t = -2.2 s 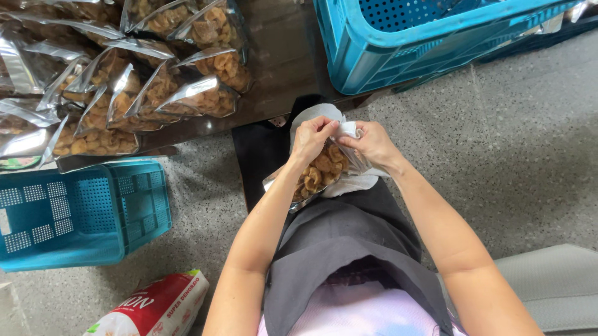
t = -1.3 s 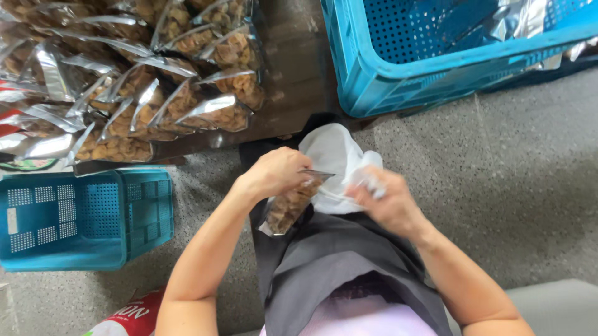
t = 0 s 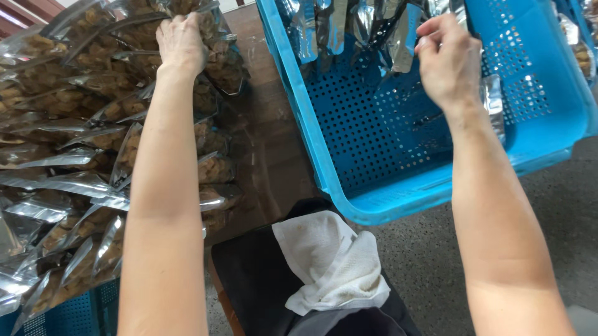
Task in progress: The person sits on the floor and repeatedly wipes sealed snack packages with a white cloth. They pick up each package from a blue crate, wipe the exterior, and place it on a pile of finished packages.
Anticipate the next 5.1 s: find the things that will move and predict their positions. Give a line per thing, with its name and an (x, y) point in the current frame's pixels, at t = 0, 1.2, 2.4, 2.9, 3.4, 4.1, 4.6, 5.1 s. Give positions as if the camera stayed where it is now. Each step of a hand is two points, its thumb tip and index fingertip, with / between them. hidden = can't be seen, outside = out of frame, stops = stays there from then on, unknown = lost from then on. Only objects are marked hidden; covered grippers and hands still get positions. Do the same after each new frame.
white wiping cloth: (348, 271) (348, 271) (398, 248) (328, 272) (382, 252) (335, 217) (398, 306) (368, 236)
clear and silver snack pouch: (211, 49) (209, 84) hidden hidden hidden hidden hidden hidden
clear and silver snack pouch: (439, 19) (404, 63) (270, 279) (294, 274) (311, 263) (298, 262) (311, 301) (315, 298)
left hand: (199, 36)/(202, 17) (362, 54)/(343, 32) (231, 300)/(246, 272) (283, 276)/(283, 255) (275, 279)/(276, 261) (270, 280)/(274, 270) (277, 316)/(279, 315) (281, 315)/(283, 320)
right hand: (424, 38)/(421, 33) (423, 54)/(414, 50) (465, 257)/(437, 236) (311, 322)/(304, 291) (399, 242)/(383, 234) (340, 236)/(338, 229) outside/(356, 304) (369, 243)/(368, 243)

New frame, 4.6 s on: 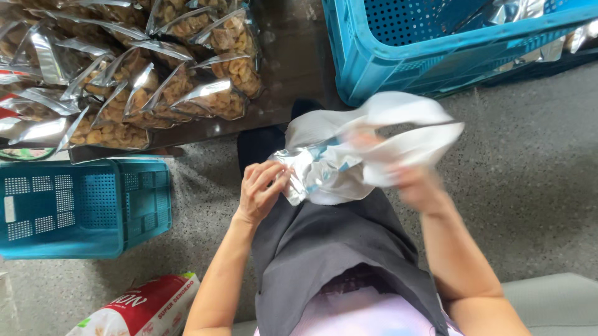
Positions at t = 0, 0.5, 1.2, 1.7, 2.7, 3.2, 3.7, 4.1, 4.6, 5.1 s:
white wiping cloth: (402, 135) (376, 130) (323, 158) (332, 137) (363, 144) (332, 130) (353, 156) (406, 156) (356, 138) (351, 137)
clear and silver snack pouch: (316, 168) (320, 166) (291, 172) (303, 172) (315, 182) (316, 179) stops
left hand: (282, 181)/(285, 174) (286, 183)/(289, 180) (288, 178)/(285, 182) (288, 180)/(287, 180) (342, 150)/(347, 140) (321, 135)/(321, 133) (317, 133)/(317, 133) (336, 134)/(325, 131) (338, 134)/(331, 138) (336, 137)/(330, 138)
right hand: (385, 171)/(361, 142) (376, 132)/(374, 140) (309, 207)/(297, 185) (329, 158)/(314, 156) (355, 180)/(351, 173) (328, 143)/(329, 140) (351, 176)/(350, 174) (433, 128)/(418, 129) (341, 151)/(341, 143) (338, 148)/(340, 139)

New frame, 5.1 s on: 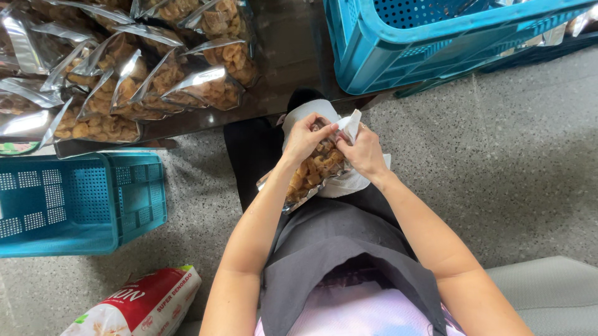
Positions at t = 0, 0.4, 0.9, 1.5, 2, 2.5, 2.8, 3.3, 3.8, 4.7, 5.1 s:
white wiping cloth: (351, 127) (352, 126) (351, 126) (350, 124) (346, 123) (349, 125) (348, 126) (349, 125) (348, 121) (336, 123) (338, 121)
left hand: (336, 127)/(330, 128) (335, 127)/(330, 125) (337, 127)/(328, 125) (336, 127)/(328, 125) (334, 129)/(329, 124) (329, 125)/(327, 127) (331, 128)/(327, 127) (332, 131)/(327, 122) (328, 132)/(320, 113) (316, 129)/(318, 117) (320, 127)/(321, 123)
right hand: (338, 139)/(340, 129) (338, 138)/(340, 131) (338, 139)/(340, 133) (338, 138)/(339, 129) (335, 138)/(336, 130) (337, 137)/(336, 135) (337, 138)/(335, 136) (340, 134)/(334, 133) (342, 130)/(339, 127) (336, 138)/(337, 132) (328, 134)/(328, 123)

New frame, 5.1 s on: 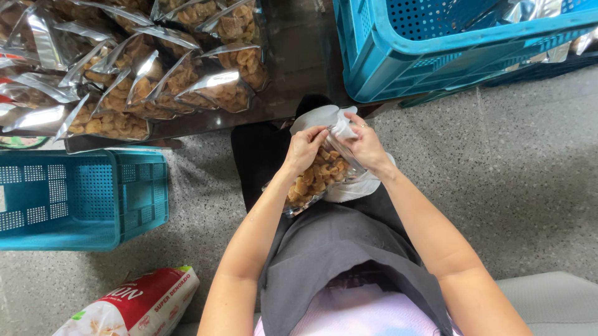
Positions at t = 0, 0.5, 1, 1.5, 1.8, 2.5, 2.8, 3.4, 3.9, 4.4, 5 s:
white wiping cloth: (344, 127) (344, 126) (356, 147) (345, 126) (338, 131) (351, 155) (333, 169) (345, 164) (345, 164) (345, 164) (345, 169)
clear and silver snack pouch: (316, 175) (317, 174) (317, 172) (318, 172) (318, 170) (289, 186) (296, 88) outside outside outside outside
clear and silver snack pouch: hidden hidden hidden hidden hidden hidden hidden (532, 21) (500, 22) outside (205, 128)
left hand: (326, 132)/(328, 129) (330, 132)/(330, 130) (331, 130)/(331, 130) (329, 128)/(332, 130) (326, 125)/(327, 127) (307, 156)/(311, 150) (270, 68)/(272, 60) outside outside outside (155, 150)/(165, 130)
right hand: (334, 140)/(335, 129) (332, 139)/(333, 129) (347, 162)/(352, 156) (331, 133)/(333, 127) (331, 142)/(334, 134) (340, 173)/(346, 167) (333, 199)/(318, 178) outside (512, 2)/(516, 20) outside (298, 181)/(296, 166)

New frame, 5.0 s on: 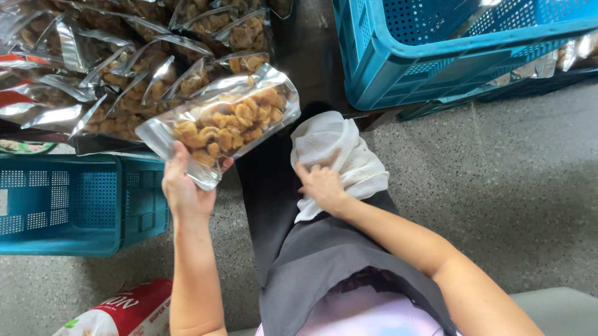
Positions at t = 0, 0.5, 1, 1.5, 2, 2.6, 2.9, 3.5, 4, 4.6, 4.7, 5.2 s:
white wiping cloth: (350, 173) (380, 158) (419, 139) (353, 145) (389, 140) (396, 152) (387, 146) (395, 138) (339, 160) (391, 146) (405, 134) (359, 126)
clear and silver snack pouch: (222, 126) (267, 133) (319, 154) (304, 170) (319, 160) (321, 144) (321, 161) (326, 161) (293, 161) (317, 162) (326, 159) (320, 166)
left hand: (176, 144)/(185, 127) (219, 143)/(232, 129) (279, 157)/(290, 149) (294, 173)/(296, 162) (299, 169)/(303, 165) (294, 164)/(293, 155) (296, 178)/(300, 174) (299, 182)/(298, 181) (297, 171)/(295, 177) (298, 172)/(296, 172) (298, 174)/(296, 174) (297, 184)/(297, 188)
right hand: (305, 184)/(303, 169) (419, 143)/(397, 136) (451, 120)/(434, 108) (321, 155)/(325, 144) (370, 174)/(355, 146) (437, 134)/(417, 123) (385, 183)/(361, 150) (411, 107)/(397, 104) (317, 215)/(305, 183) (434, 146)/(413, 138) (443, 141)/(407, 123) (349, 140)/(343, 135)

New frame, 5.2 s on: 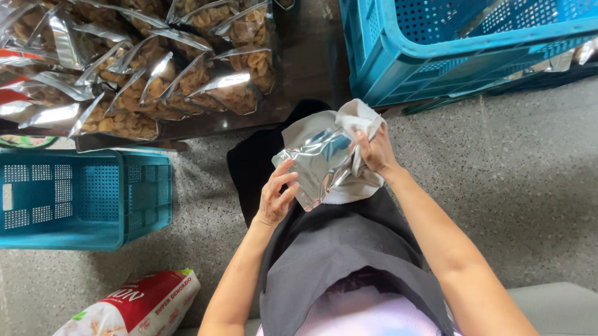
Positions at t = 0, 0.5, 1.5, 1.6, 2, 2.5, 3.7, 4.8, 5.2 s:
white wiping cloth: (360, 121) (348, 128) (351, 125) (344, 119) (362, 148) (375, 166) (363, 119) (356, 123) (374, 147)
clear and silver snack pouch: (320, 163) (318, 167) (332, 168) (331, 165) stops
left hand: (296, 181)/(296, 185) (299, 181)/(299, 187) (335, 130)/(337, 126) (332, 128)/(335, 124) (333, 129)/(334, 125) (325, 122)/(326, 120) (350, 128)/(346, 119) (341, 124)/(341, 122) (341, 120)/(341, 123)
right hand: (350, 136)/(344, 131) (344, 136)/(341, 128) (353, 139)/(353, 139) (343, 131)/(346, 132) (360, 159)/(363, 163) (379, 172)/(375, 172) (361, 141)/(362, 129) (347, 129)/(344, 117) (360, 153)/(362, 154)

